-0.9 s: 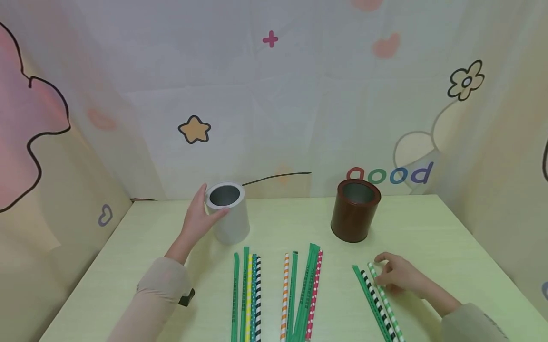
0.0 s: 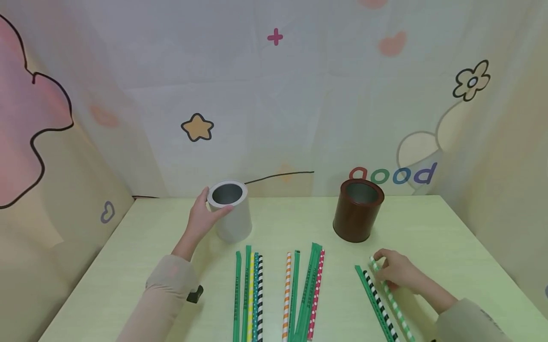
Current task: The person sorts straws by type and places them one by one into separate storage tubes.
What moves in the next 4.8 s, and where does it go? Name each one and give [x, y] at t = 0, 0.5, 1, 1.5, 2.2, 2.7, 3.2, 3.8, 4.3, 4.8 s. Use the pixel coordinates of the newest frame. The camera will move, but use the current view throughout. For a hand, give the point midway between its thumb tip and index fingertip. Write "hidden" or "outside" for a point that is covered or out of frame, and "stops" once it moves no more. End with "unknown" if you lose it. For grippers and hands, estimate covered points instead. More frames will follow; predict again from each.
green and white striped straw: [392, 299] [366, 260] [327, 207] [294, 173] [250, 181] [242, 191] [239, 195] stops
right hand: [370, 261] [353, 218] [336, 174] [313, 148] [273, 159] [258, 173] [268, 181] [305, 201] [329, 216] [345, 235]

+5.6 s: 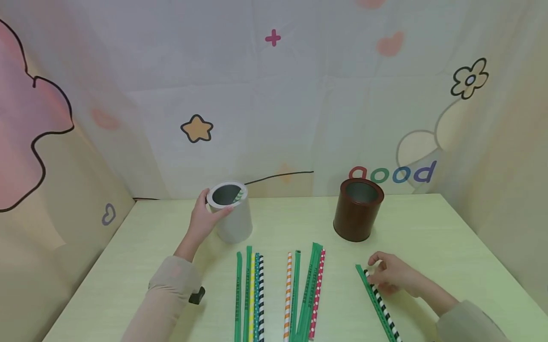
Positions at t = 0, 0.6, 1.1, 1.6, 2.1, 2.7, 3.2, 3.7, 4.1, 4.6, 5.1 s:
black and white striped straw: [382, 306] [383, 307] [386, 307] [388, 305] [383, 295] [364, 261] [343, 215] [314, 182] [285, 174] [263, 174] [256, 179]
right hand: [363, 266] [366, 279] [368, 278] [368, 274] [359, 254] [349, 220] [338, 182] [321, 153] [302, 151] [284, 155] [277, 160]

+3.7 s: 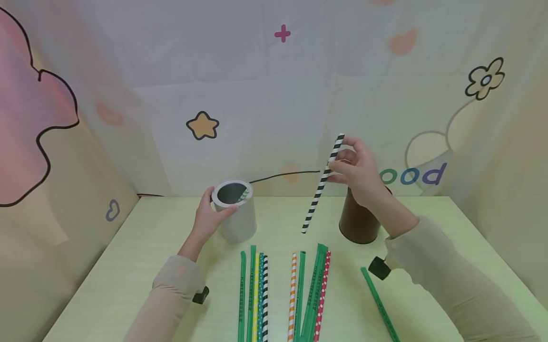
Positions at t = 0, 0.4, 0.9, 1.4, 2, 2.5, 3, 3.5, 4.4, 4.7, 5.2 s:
black and white striped straw: [323, 183] [293, 174] [270, 173] [262, 178] [250, 188] [244, 192] stops
right hand: [331, 153] [310, 150] [292, 155] [284, 159] [267, 172] [267, 179] [279, 187] [296, 192] [322, 229] [325, 242] [325, 257]

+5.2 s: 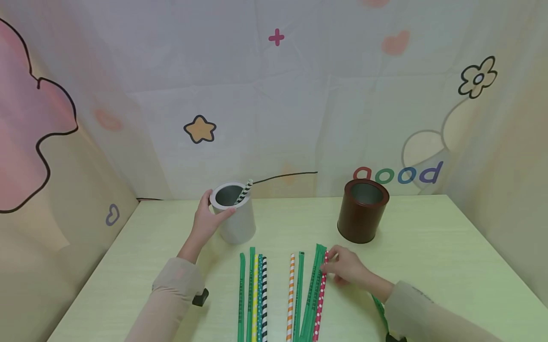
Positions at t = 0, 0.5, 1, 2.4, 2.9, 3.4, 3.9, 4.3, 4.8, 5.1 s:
red polka dot straw: [321, 296] [329, 297] [345, 299] [329, 240] [313, 208] [286, 181] [270, 167] [262, 174] [254, 183] [250, 188]
right hand: [323, 257] [324, 262] [330, 265] [319, 204] [311, 176] [297, 155] [286, 148] [279, 155] [273, 166] [268, 170]

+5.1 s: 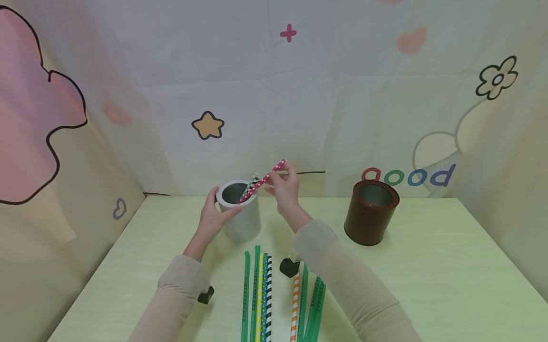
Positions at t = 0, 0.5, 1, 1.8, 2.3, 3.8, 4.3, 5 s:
orange and white striped straw: [295, 301] [295, 301] [295, 301] [295, 301] [295, 301] [280, 299] [286, 301] [293, 305]
right hand: [276, 169] [269, 178] [276, 190] [290, 219] [298, 239] [283, 259] [282, 264] [284, 266]

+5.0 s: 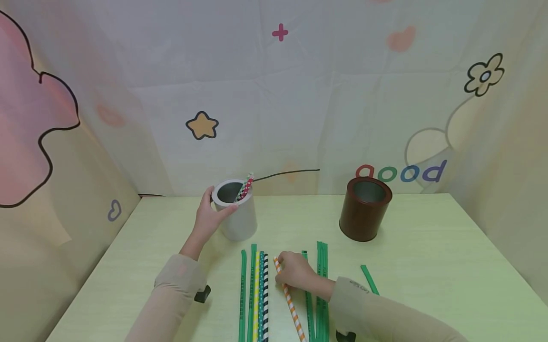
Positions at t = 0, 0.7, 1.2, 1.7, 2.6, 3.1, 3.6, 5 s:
orange and white striped straw: [289, 301] [281, 264] [270, 223] [264, 177] [256, 180] [250, 186] [246, 189] [246, 189]
right hand: [280, 264] [275, 226] [275, 189] [281, 154] [274, 165] [264, 175] [263, 187] [267, 245]

